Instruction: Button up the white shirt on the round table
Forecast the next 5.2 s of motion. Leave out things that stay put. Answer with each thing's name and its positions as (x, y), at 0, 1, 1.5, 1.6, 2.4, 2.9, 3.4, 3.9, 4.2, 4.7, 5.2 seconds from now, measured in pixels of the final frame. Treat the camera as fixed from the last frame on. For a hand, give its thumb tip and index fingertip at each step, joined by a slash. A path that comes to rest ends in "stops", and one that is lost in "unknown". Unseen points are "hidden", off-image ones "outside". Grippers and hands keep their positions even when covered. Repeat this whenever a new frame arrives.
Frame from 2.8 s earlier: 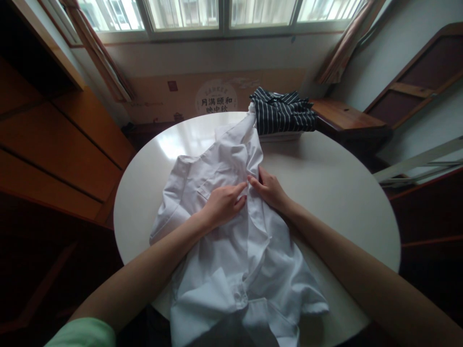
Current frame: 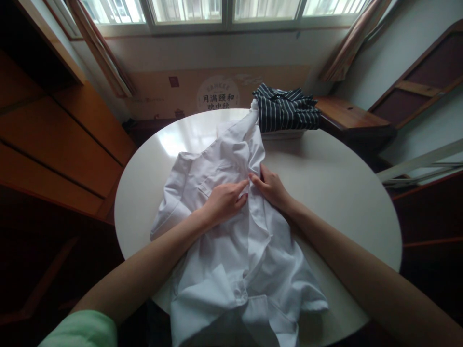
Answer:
left hand: (246, 195)/(249, 184) (246, 195)/(249, 183) (246, 196)/(249, 184) (246, 196)/(249, 183) (246, 195)/(249, 184) (246, 196)/(249, 184) (246, 195)/(249, 184) (247, 195)/(249, 184) (246, 196)/(249, 183) (247, 196)/(250, 183) (246, 196)/(255, 170)
right hand: (251, 175)/(257, 179) (251, 175)/(256, 178) (251, 175)/(255, 178) (251, 175)/(255, 178) (251, 175)/(255, 178) (251, 175)/(257, 178) (250, 175)/(257, 178) (250, 175)/(256, 178) (251, 175)/(256, 178) (255, 176)/(259, 180) (255, 173)/(250, 170)

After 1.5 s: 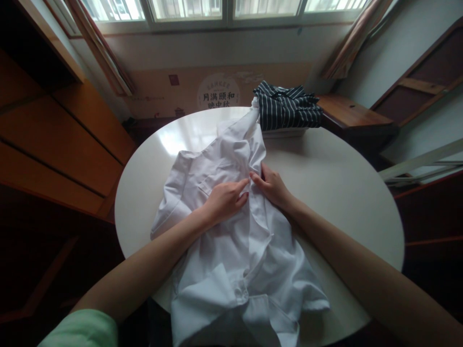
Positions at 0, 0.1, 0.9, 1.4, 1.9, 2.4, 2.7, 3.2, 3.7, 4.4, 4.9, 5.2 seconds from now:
left hand: (247, 194)/(250, 183) (247, 195)/(250, 182) (247, 194)/(250, 183) (247, 194)/(250, 183) (247, 194)/(250, 183) (247, 194)/(250, 183) (247, 194)/(250, 182) (248, 195)/(251, 182) (247, 195)/(255, 169) (247, 196)/(255, 180) (254, 197)/(258, 188) (253, 197)/(256, 189)
right hand: (252, 174)/(256, 177) (252, 173)/(256, 177) (252, 174)/(256, 176) (252, 174)/(258, 177) (251, 174)/(257, 177) (251, 173)/(257, 176) (251, 173)/(257, 176) (256, 175)/(259, 179) (256, 172)/(251, 168) (254, 168)/(254, 161) (256, 171)/(247, 172) (253, 176)/(247, 170)

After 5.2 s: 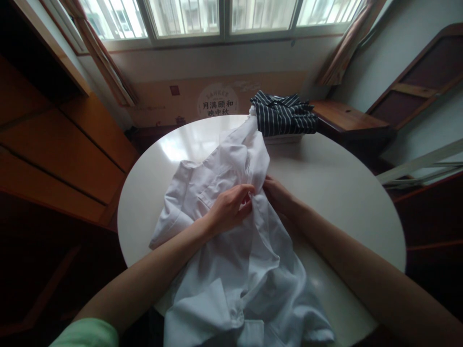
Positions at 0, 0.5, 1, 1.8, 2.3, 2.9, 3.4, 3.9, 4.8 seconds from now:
right hand: (252, 182)/(246, 176) (251, 193)/(245, 181) (249, 191)/(245, 182) (248, 191)/(245, 183) (249, 192)/(244, 183) (250, 193)/(245, 184) (250, 191)/(245, 182) stops

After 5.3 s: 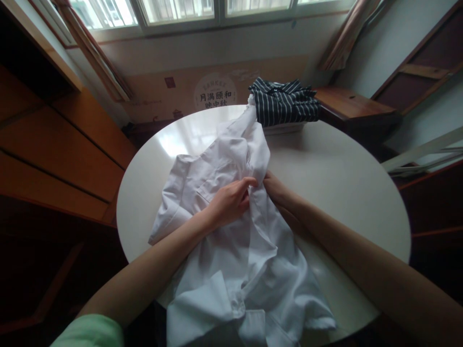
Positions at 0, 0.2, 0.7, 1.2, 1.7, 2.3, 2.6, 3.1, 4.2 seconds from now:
white button-up shirt: (236, 238) (236, 238) (236, 237) (236, 236) (236, 237) (237, 237) (236, 237) (235, 236) (228, 233)
left hand: (249, 198)/(256, 188) (250, 198)/(256, 188) (251, 198)/(256, 188) (250, 198)/(256, 188) (251, 198)/(256, 188) (249, 197)/(258, 185) (250, 197)/(257, 188) (241, 188)/(246, 186) (202, 164)/(198, 161)

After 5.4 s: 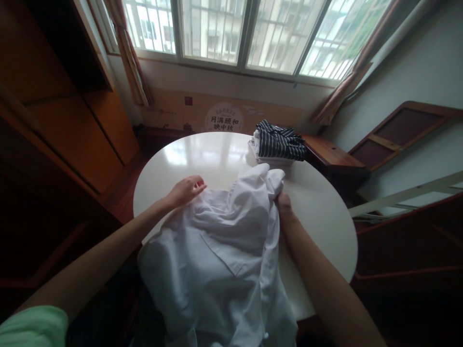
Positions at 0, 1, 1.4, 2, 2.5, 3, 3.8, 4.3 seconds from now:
white button-up shirt: (224, 265) (239, 261) (231, 255) (237, 262) (224, 243) (222, 244) (231, 251) (229, 244)
left hand: (206, 187)/(202, 188) (236, 199)/(235, 197) (217, 173)/(212, 170) (235, 228)/(235, 221) (200, 170)/(193, 173) (194, 195)/(188, 191) unknown
right hand: (276, 185)/(263, 182) (295, 180)/(291, 182) (293, 177)/(288, 174) (260, 189)/(260, 188) (293, 178)/(286, 179) (287, 181)/(287, 185) (273, 188)/(263, 186) (282, 182)/(285, 183)

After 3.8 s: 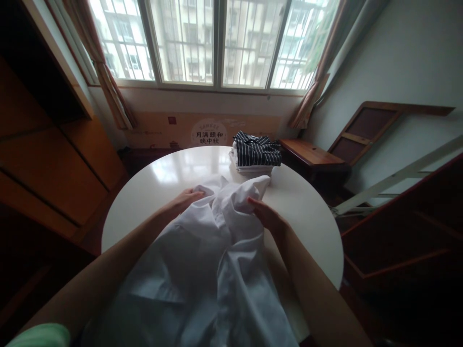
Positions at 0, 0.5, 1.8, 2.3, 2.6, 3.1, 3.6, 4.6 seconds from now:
white button-up shirt: (206, 275) (209, 265) (207, 244) (205, 237) (203, 238) (204, 248) (207, 249) (205, 236)
right hand: (244, 199)/(237, 197) (257, 190)/(261, 190) (243, 197)/(242, 190) (240, 194)/(234, 191) (243, 189)/(241, 190) (234, 182)/(233, 181) (228, 214)/(231, 216) (222, 211)/(223, 210)

